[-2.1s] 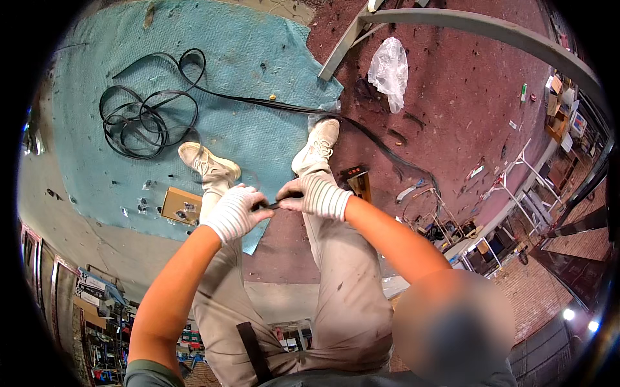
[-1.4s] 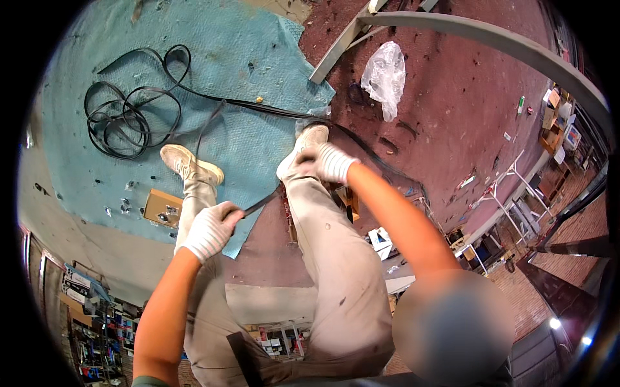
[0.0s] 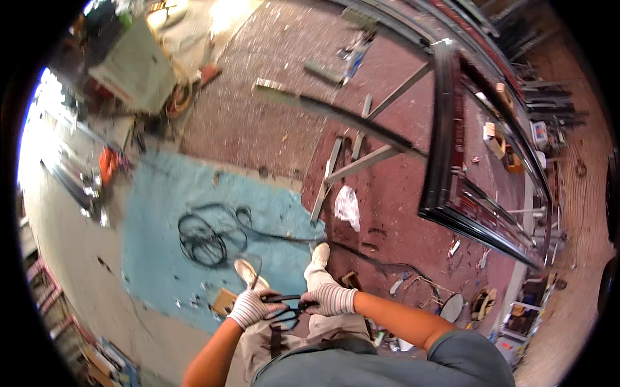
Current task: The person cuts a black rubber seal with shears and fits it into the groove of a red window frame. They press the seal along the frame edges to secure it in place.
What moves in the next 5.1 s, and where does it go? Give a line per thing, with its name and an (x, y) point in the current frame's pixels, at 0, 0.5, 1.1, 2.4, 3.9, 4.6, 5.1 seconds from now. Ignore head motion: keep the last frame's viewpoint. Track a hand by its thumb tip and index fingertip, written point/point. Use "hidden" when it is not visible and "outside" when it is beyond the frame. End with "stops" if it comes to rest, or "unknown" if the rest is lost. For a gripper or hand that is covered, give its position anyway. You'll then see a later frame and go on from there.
black-handled shears: (289, 311) (247, 294) (262, 297) (154, 167) (345, 4) (433, 62) (457, 65)
black rubber seal strip: (276, 298) (221, 300) (237, 311) (145, 177) outside (404, 48) (426, 56)
left hand: (282, 303)/(275, 294) (228, 310)/(225, 303) (247, 315)/(240, 310) (145, 184)/(155, 188) outside (402, 43)/(397, 48) (420, 61)/(418, 64)
right hand: (310, 307)/(305, 302) (351, 314)/(356, 311) (365, 310)/(365, 312) (147, 197)/(155, 189) outside (417, 54)/(411, 55) (441, 58)/(440, 65)

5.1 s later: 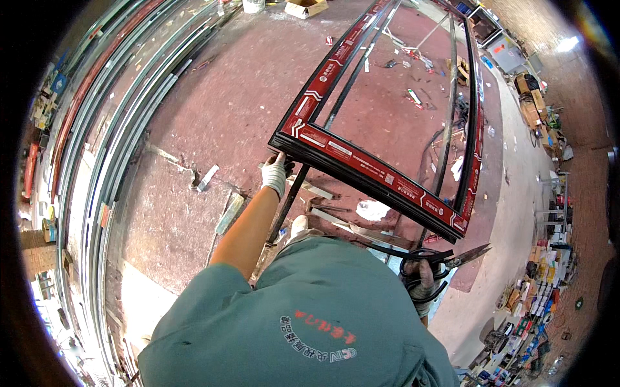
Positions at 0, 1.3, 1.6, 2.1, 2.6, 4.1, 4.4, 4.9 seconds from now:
black-handled shears: (444, 265) (439, 256) (441, 253) (440, 255) (440, 253) (428, 249) (427, 250) (434, 255)
black rubber seal strip: (391, 252) (387, 245) (388, 245) (389, 246) (387, 245) (379, 240) (378, 241) (384, 244)
left hand: (280, 150)/(283, 154) (281, 145)/(284, 148) (275, 144)/(284, 148) (270, 142)/(282, 146) (279, 146)/(286, 148) (309, 163)/(303, 153) (313, 162)/(305, 153) (297, 156)/(294, 153)
right hand: (421, 263)/(420, 257) (413, 255)/(409, 251) (417, 255)/(413, 251) (416, 254)/(413, 249) (417, 251)/(411, 255) (403, 246)/(399, 249) (402, 248)/(398, 248) (411, 252)/(405, 253)

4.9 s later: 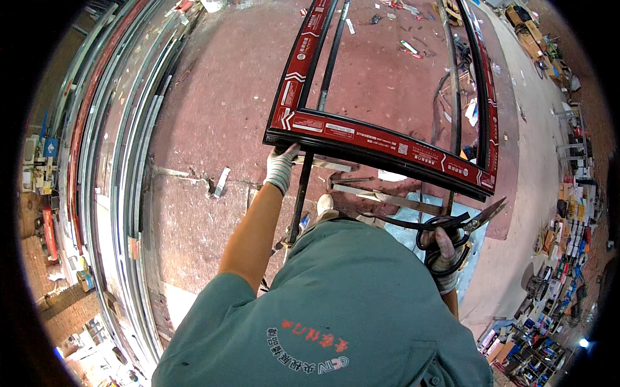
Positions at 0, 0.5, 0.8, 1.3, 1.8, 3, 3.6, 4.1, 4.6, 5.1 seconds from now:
black-handled shears: (464, 229) (461, 234) (459, 234) (457, 246) (459, 264) (422, 374) (437, 371) (447, 370) (438, 375) (439, 376)
black rubber seal strip: (409, 224) (408, 226) (413, 225) (416, 233) (430, 249) (409, 366) (453, 361) (449, 368) (432, 379) (434, 383)
left hand: (299, 144)/(295, 141) (283, 142)/(283, 145) (265, 139)/(270, 144) (303, 155)/(300, 152) (417, 252)/(424, 242) (415, 366)/(414, 359) (453, 364)/(452, 358) (446, 371)/(445, 368) (429, 383)/(427, 381) outside/(430, 384)
right hand: (439, 229)/(433, 231) (441, 231)/(435, 233) (437, 234)/(427, 239) (432, 240)/(426, 246) (435, 258)/(432, 259) (408, 373)/(412, 368) (435, 386)/(422, 373) (445, 384)/(437, 373) outside/(429, 377) outside/(430, 378)

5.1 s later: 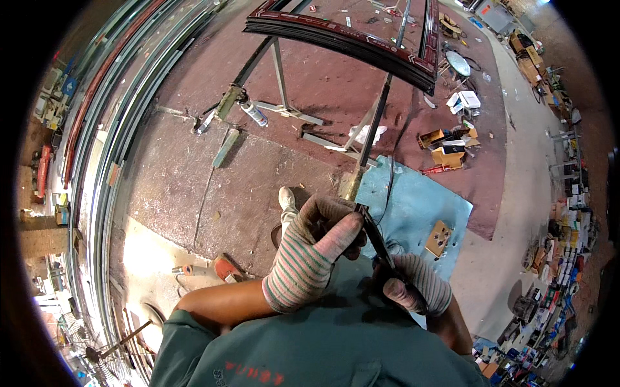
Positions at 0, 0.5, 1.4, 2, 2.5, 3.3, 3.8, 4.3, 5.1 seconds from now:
black-handled shears: (385, 259) (391, 258) (385, 249) (403, 237) (409, 247) (430, 299) (486, 303) (524, 232) (524, 115)
black rubber seal strip: (359, 211) (368, 211) (360, 202) (355, 197) (375, 220) (414, 269) (486, 267) (513, 184) (509, 88)
left hand: (350, 216)/(350, 219) (361, 216)/(361, 217) (354, 203)/(352, 206) (344, 201)/(349, 200) (361, 223)/(365, 214) (431, 256)/(430, 245) (497, 272)/(488, 270) (518, 190)/(511, 193) (516, 93)/(511, 96)
right hand: (371, 290)/(368, 275) (377, 286)/(376, 277) (370, 274)/(374, 271) (394, 249)/(385, 250) (376, 267)/(371, 269) (393, 293)/(394, 286) (468, 295)/(468, 291) (518, 228)/(507, 227) (518, 118)/(518, 126)

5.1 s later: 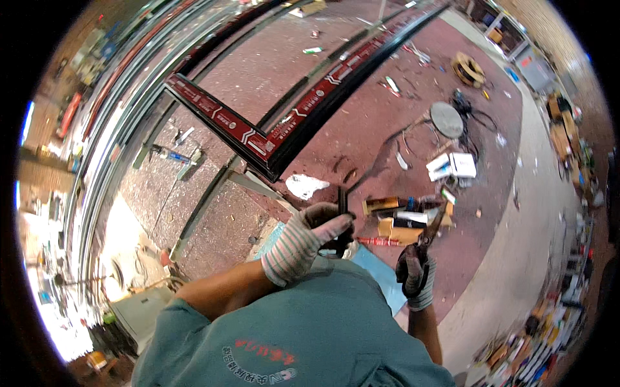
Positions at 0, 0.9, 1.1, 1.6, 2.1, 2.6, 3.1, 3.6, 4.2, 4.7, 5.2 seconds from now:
black-handled shears: (423, 246) (252, 122) (238, 127) stops
black rubber seal strip: (342, 205) (232, 195) (233, 202) (254, 187) (336, 125) (323, 135) stops
left hand: (346, 219)/(348, 219) (238, 200)/(247, 198) (240, 205)/(248, 202) (255, 183)/(254, 181) (341, 143)/(337, 138) (275, 164)/(262, 169) (272, 167)/(268, 168) (268, 163)/(266, 167) (268, 173)/(262, 174) (271, 167)/(268, 167) (272, 165)/(269, 164)
right hand: (407, 246)/(403, 258) (255, 132)/(266, 120) (244, 137)/(255, 123) (275, 185)/(269, 184) (312, 96)/(308, 101) (291, 103)/(289, 104) (289, 110)/(285, 110) (289, 110)/(286, 112) (289, 106)/(288, 107) stops

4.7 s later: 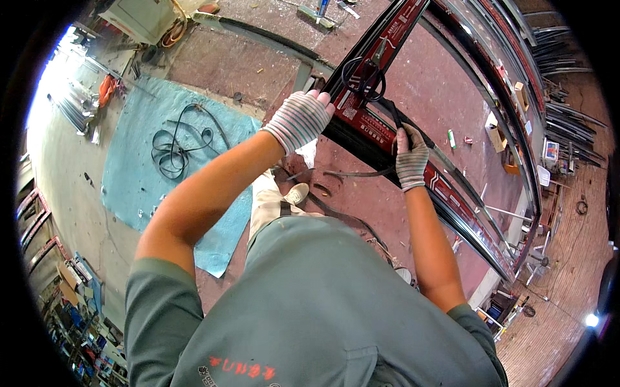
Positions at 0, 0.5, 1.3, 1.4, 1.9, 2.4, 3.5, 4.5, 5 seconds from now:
black rubber seal strip: (373, 174) (369, 175) (371, 174) (371, 175) (368, 174) (368, 175) (352, 177) (364, 166) (363, 163)
left hand: (323, 116)/(323, 112) (326, 116)/(327, 112) (329, 113)/(322, 111) (331, 113)/(323, 112) (325, 112)/(323, 110) (327, 111)/(323, 111) (348, 129)/(350, 134) (368, 150)/(370, 148) (362, 135)/(366, 141)
right hand: (400, 130)/(398, 128) (403, 128)/(401, 125) (404, 130)/(402, 127) (404, 130)/(402, 127) (402, 130)/(400, 127) (402, 130)/(400, 128) (355, 138)/(357, 141) (354, 123)/(364, 124) (350, 122)/(360, 121)

